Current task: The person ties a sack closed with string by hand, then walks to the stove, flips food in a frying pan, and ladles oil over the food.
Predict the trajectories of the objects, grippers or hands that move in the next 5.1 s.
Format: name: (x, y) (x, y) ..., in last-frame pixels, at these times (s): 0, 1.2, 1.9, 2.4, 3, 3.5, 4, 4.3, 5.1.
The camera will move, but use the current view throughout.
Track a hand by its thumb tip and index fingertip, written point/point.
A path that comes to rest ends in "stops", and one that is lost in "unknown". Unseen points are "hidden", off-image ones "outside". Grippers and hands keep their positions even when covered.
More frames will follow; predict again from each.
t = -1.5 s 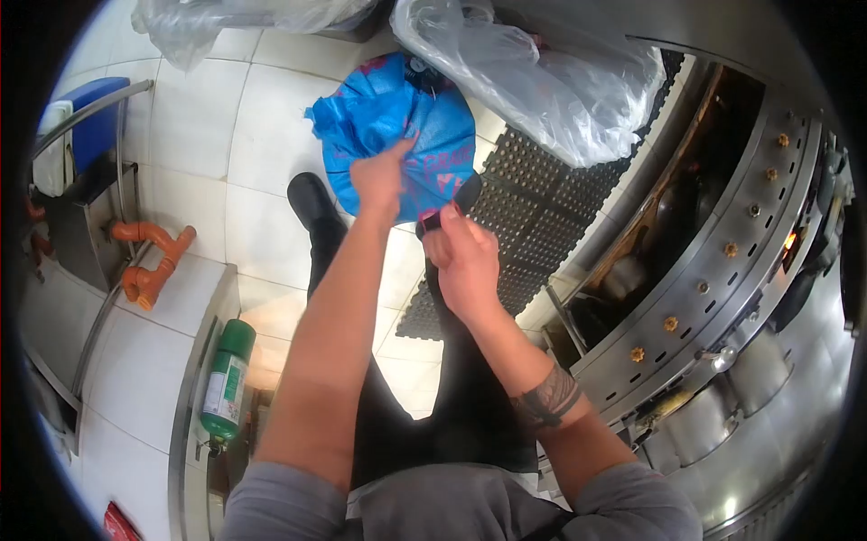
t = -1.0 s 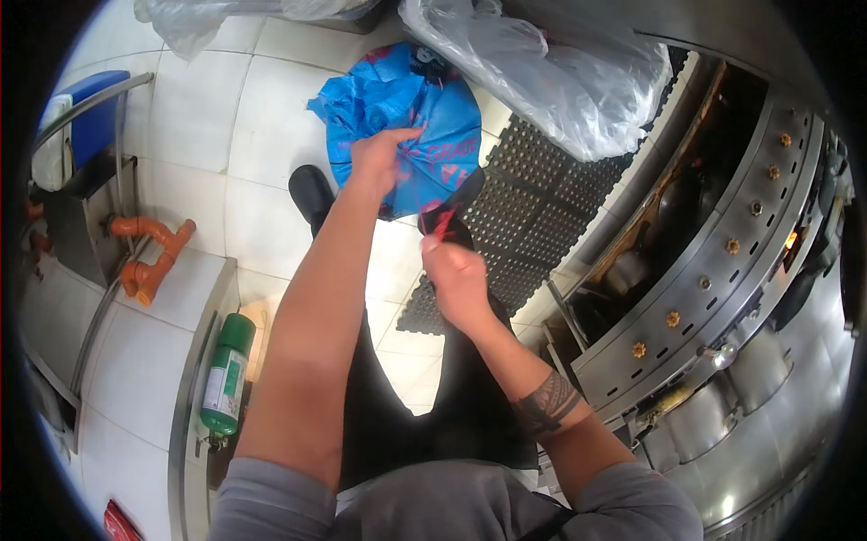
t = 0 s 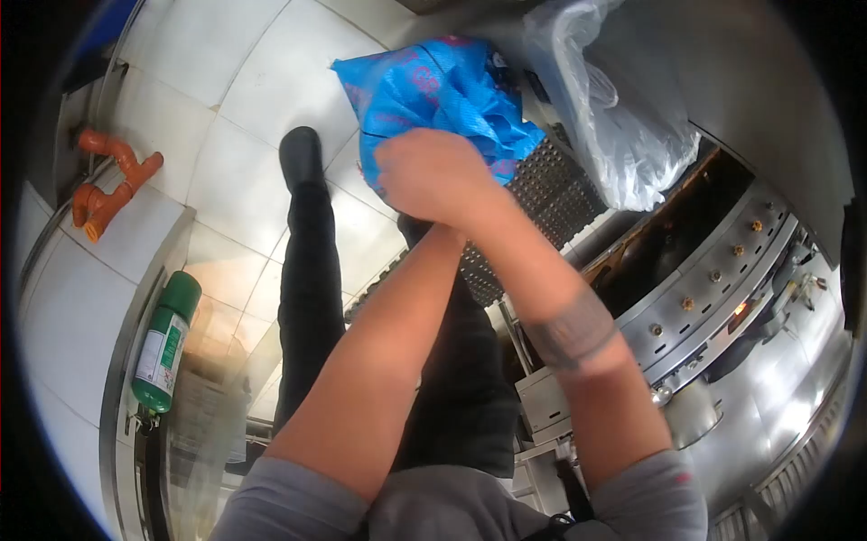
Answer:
blue woven sack: (433, 105) (432, 120) (437, 118) (448, 118) (452, 123) (457, 125) (467, 126) (460, 125) (444, 118)
red string: hidden (494, 53) (516, 97) (490, 153) (486, 189) (488, 203) (514, 204) (505, 205) (394, 158)
left hand: (479, 165)/(465, 144) (462, 168)/(461, 137) (443, 132)/(438, 127) (453, 116)/(442, 128) (451, 160)/(440, 167) (435, 158)/(422, 171) (446, 157)/(439, 160) (405, 159)/(409, 159) (448, 168)/(461, 169)
right hand: (403, 173)/(404, 174) (513, 57)/(505, 74) (532, 106)/(523, 106) (520, 155)/(509, 166) (521, 217)/(508, 221) (515, 241)/(500, 244) (532, 232)/(526, 234) (522, 233)/(517, 234) (358, 157)/(354, 162)

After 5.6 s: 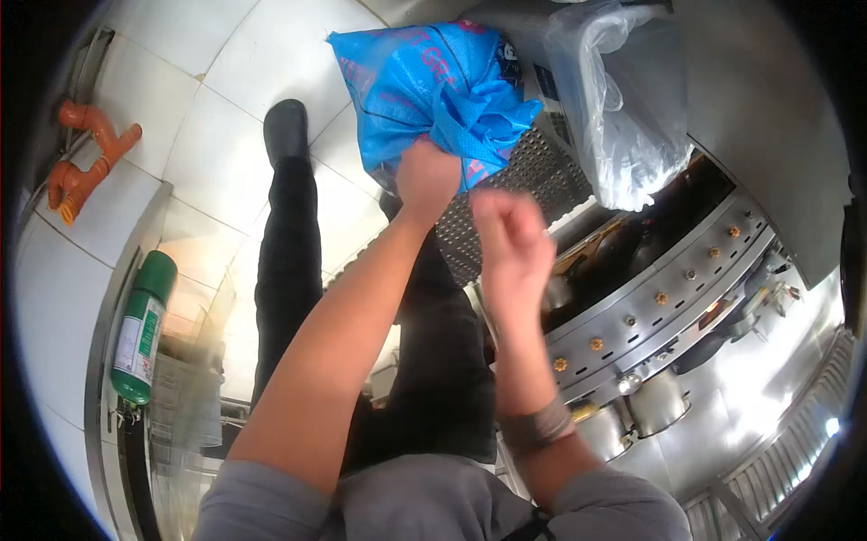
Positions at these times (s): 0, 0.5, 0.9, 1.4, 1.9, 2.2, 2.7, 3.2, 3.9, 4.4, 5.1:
blue woven sack: (433, 97) (427, 76) (425, 101) (439, 101) (449, 103) (455, 113) (455, 113) (437, 110) (455, 122) stops
red string: hidden hidden hidden (458, 36) (478, 145) (477, 152) (455, 156) (454, 156) (453, 156) (443, 159) (458, 160)
left hand: (448, 149)/(438, 151) (469, 161)/(449, 144) (455, 156)/(440, 151) (468, 136)/(454, 118) (444, 109)/(440, 120) (449, 156)/(445, 151) (451, 164)/(448, 165) (427, 145)/(425, 153) (454, 174)/(456, 167) (420, 173)/(428, 168) (448, 174)/(458, 179)
right hand: (460, 213)/(454, 206) (394, 158)/(389, 152) (394, 118)/(392, 118) (455, 35)/(460, 38) (523, 143)/(521, 144) (520, 175)/(515, 174) (458, 203)/(450, 207) (444, 113)/(487, 73) (495, 152)/(523, 140) (453, 159)/(454, 164) (467, 176)/(464, 161)

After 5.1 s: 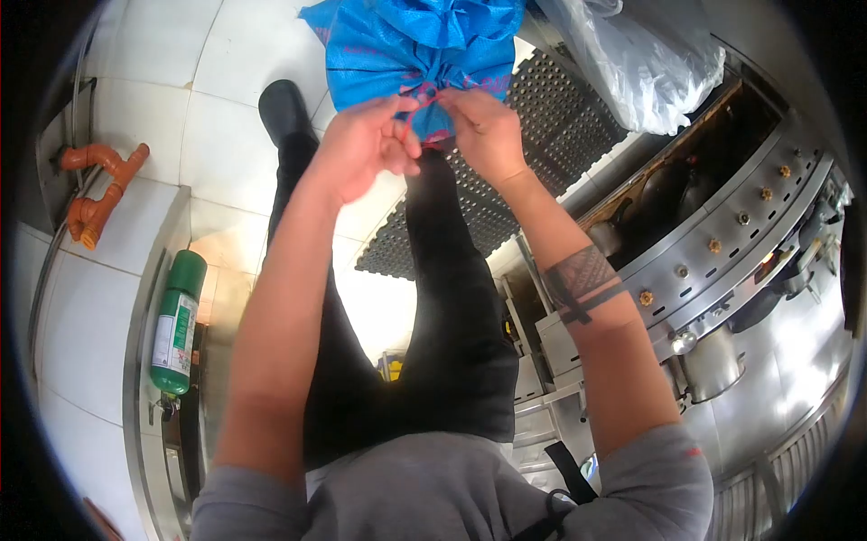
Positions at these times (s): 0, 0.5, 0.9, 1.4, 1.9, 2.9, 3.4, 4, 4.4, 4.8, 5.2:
red string: (425, 95) (435, 86) (436, 89) (437, 87) (432, 87) (434, 94) (419, 76) (426, 95) (436, 88) stops
left hand: (408, 111)/(427, 115) (463, 154)/(465, 112) (432, 87)/(434, 91) (430, 86)/(425, 89) (424, 102)/(430, 84) (444, 120)/(440, 107) (368, 75)/(358, 84) (465, 156)/(448, 168) (482, 105)/(470, 127) (450, 86)/(438, 101) (433, 84)/(433, 92)
right hand: (445, 111)/(438, 95) (448, 93)/(437, 95) (445, 93)/(432, 92) (449, 87)/(433, 91) (435, 93)/(434, 102) (448, 105)/(443, 109) (470, 81)/(472, 71) (442, 101)/(433, 91) (455, 100)/(441, 95) (440, 98)/(430, 98) (450, 87)/(445, 92)

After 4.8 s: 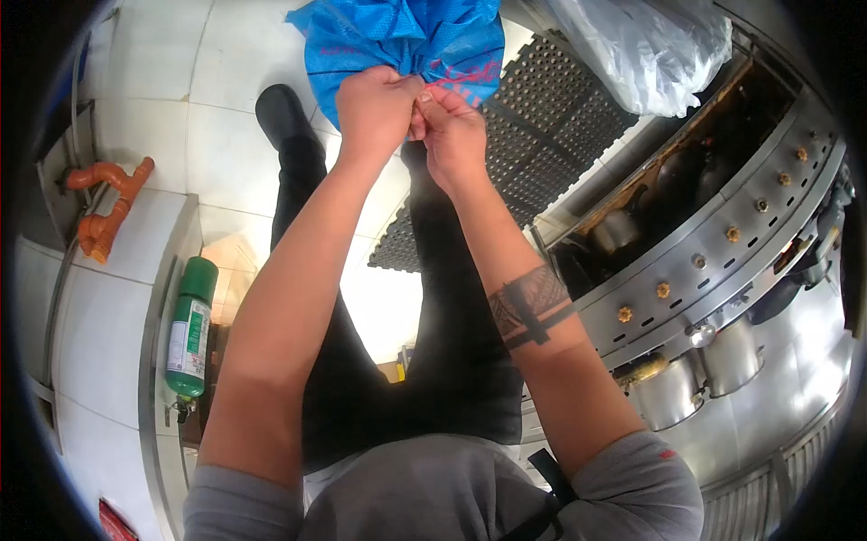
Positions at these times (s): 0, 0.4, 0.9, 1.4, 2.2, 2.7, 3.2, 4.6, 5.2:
red string: (424, 87) (418, 87) (411, 86) (414, 79) (408, 76) (412, 75) (389, 223) hidden hidden
left hand: (429, 79)/(418, 96) (411, 79)/(412, 87) (402, 93)/(414, 76) (411, 90)/(413, 85) (373, 66)/(366, 62) (374, 81)/(362, 66) (172, 296)/(158, 267) (802, 380)/(800, 363) unknown
right hand: (422, 92)/(411, 93) (431, 80)/(425, 85) (417, 91)/(415, 93) (422, 94)/(414, 96) (446, 74)/(444, 72) (450, 91)/(462, 79) (551, 403)/(569, 366) (702, 419)/(704, 404) (811, 304)/(805, 297)

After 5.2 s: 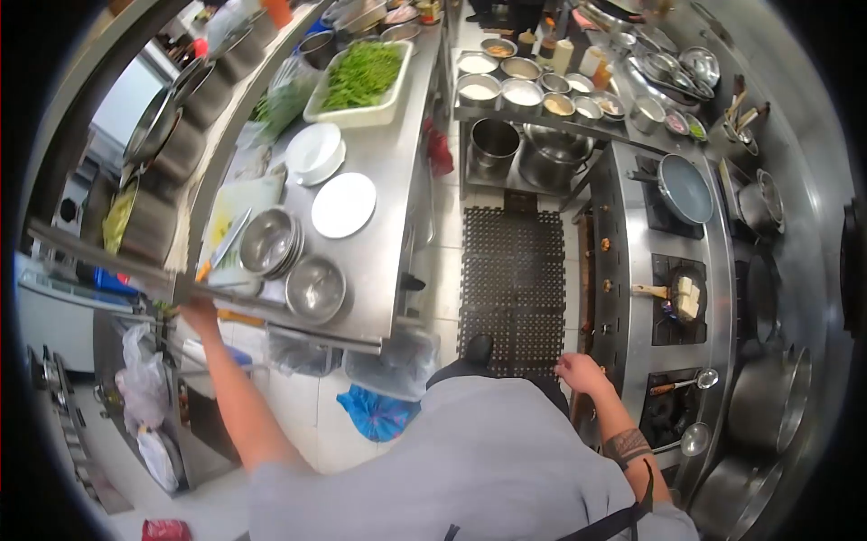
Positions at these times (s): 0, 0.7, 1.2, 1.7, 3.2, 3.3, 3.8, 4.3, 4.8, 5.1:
metal tongs: hidden (437, 325) (637, 295) (644, 341) (687, 312) (682, 312) (656, 304) (608, 212) (502, 199) (485, 205)
left hand: (200, 287)/(194, 288) (389, 339)/(400, 336) (566, 301)/(557, 304) (585, 298)/(579, 293) (544, 240)/(539, 239) (533, 238)/(528, 239) (510, 250)/(510, 250) (622, 228)/(625, 244) (507, 212)/(504, 214) (486, 219)/(483, 221)
right hand: (559, 370)/(564, 368) (493, 346)/(486, 320) (622, 305)/(614, 312) (639, 355)/(644, 355) (679, 329)/(686, 333) (674, 328)/(681, 331) (651, 320)/(655, 322) (613, 241)/(612, 235) (592, 330)/(593, 340) (581, 384)/(578, 395)

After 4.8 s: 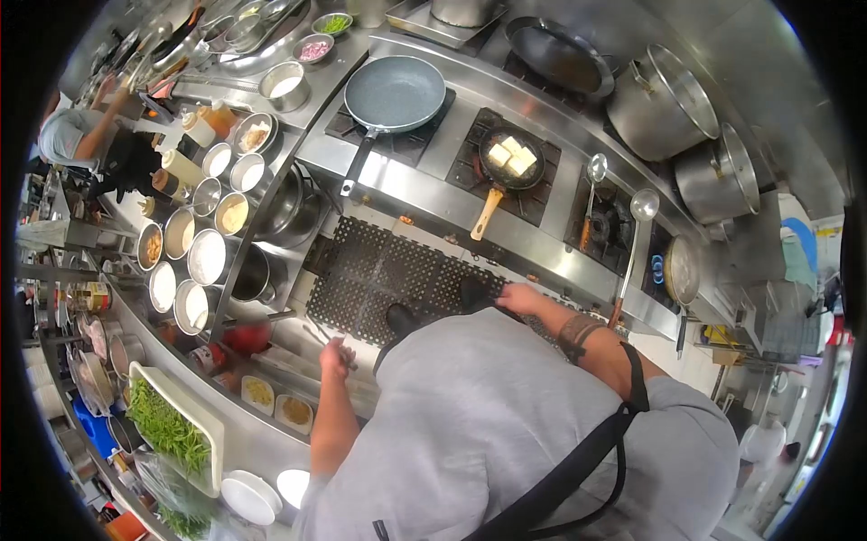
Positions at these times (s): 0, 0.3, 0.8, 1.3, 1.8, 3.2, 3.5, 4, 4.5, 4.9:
metal tongs: (322, 335) (323, 348) (324, 334) (309, 371) (299, 355) (317, 341) (314, 342) (313, 344) (309, 353) (343, 334)
small black frying pan with wooden handle: (512, 158) (512, 158) (512, 158) (511, 159) (509, 159) (508, 160) (508, 162) (508, 160) (530, 162) (614, 106)
left hand: (338, 336)/(340, 338) (338, 352)/(339, 356) (340, 340)/(342, 342) (326, 379)/(328, 382) (316, 370)/(313, 372) (334, 361)/(332, 364) (332, 362)/(329, 365) (330, 363)/(327, 365) (328, 373)/(326, 374) (359, 353)/(356, 354)
right hand: (497, 304)/(505, 300) (542, 330)/(549, 333) (494, 301)/(500, 308) (480, 214)/(476, 222) (491, 209)/(484, 215) (489, 227)/(486, 235) (488, 225)/(486, 234) (494, 218)/(490, 227) (533, 220)/(536, 236) (637, 167)/(642, 184)

